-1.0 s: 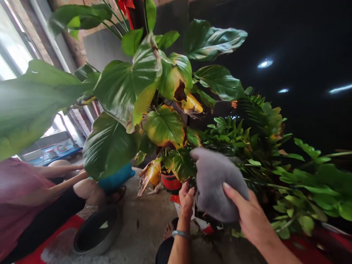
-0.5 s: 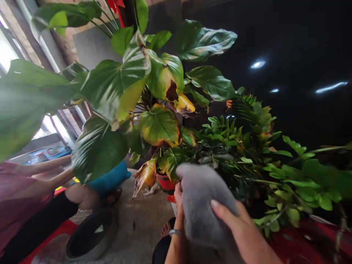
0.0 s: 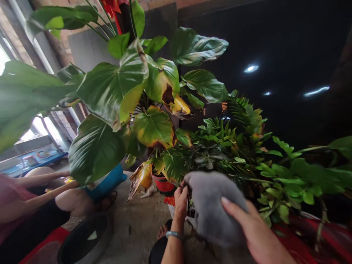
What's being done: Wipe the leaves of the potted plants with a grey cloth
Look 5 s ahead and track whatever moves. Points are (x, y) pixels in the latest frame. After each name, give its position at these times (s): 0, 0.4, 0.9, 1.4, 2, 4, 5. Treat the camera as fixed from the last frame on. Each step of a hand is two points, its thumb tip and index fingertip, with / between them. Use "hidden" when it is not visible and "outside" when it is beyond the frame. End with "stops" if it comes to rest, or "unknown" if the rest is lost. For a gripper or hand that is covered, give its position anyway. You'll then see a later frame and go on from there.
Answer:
grey cloth: (217, 208) (228, 230) (230, 216) (235, 201) (236, 222) (185, 171) (205, 183)
left hand: (189, 184)/(189, 181) (194, 186)/(193, 186) (194, 188)/(193, 190) (193, 189)/(191, 196) (192, 189)/(190, 199) unknown
right hand: (222, 197)/(220, 196) (231, 212)/(227, 214) (231, 201)/(228, 207) (235, 192)/(235, 196) (238, 205)/(237, 209) (188, 185)/(188, 185) (209, 186)/(208, 182)

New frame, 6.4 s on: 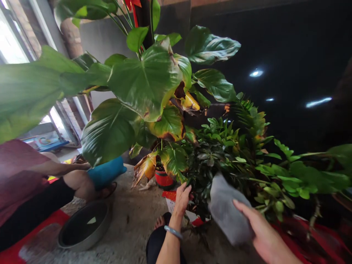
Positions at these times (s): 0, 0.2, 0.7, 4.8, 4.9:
grey cloth: (230, 210) (244, 189) (239, 201) (213, 196) (214, 172)
right hand: (232, 197)/(232, 200) (248, 186)/(248, 184) (242, 193)/(242, 191) (218, 190)/(214, 192) (219, 176)/(217, 176)

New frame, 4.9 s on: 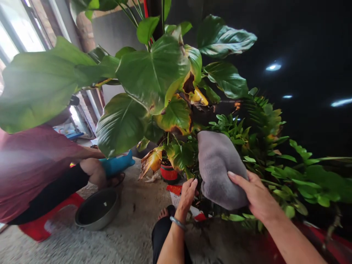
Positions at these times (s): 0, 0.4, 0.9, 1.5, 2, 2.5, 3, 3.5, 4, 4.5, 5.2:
grey cloth: (221, 170) (217, 222) (215, 229) (226, 224) (236, 223) (229, 197) (225, 174) (214, 161) (223, 174) (212, 202) (242, 228)
left hand: (199, 178)/(197, 187) (198, 182)/(201, 182) (198, 182)/(202, 184) stops
right hand: (227, 174)/(224, 174) (221, 214)/(216, 213) (219, 223)/(216, 220) (230, 213)/(229, 215) (237, 204)/(235, 213) (231, 190)/(227, 194) (225, 178)/(223, 181) (216, 170)/(216, 172) (230, 173)/(227, 170) (217, 204)/(214, 201) (252, 224)/(244, 225)

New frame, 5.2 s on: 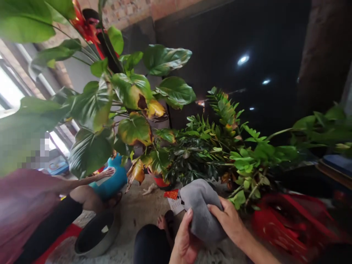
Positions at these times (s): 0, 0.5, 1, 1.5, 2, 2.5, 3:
grey cloth: (203, 210) (208, 217) (215, 216) (224, 214) (219, 194) (218, 184) (216, 174)
left hand: (194, 207)/(194, 209) (200, 214)/(198, 217) unknown
right hand: (208, 204)/(205, 207) (278, 167)/(266, 174) (231, 173)/(241, 180) (231, 173)/(237, 177) (233, 172)/(238, 178) (235, 171)/(237, 175) (237, 172)/(239, 175)

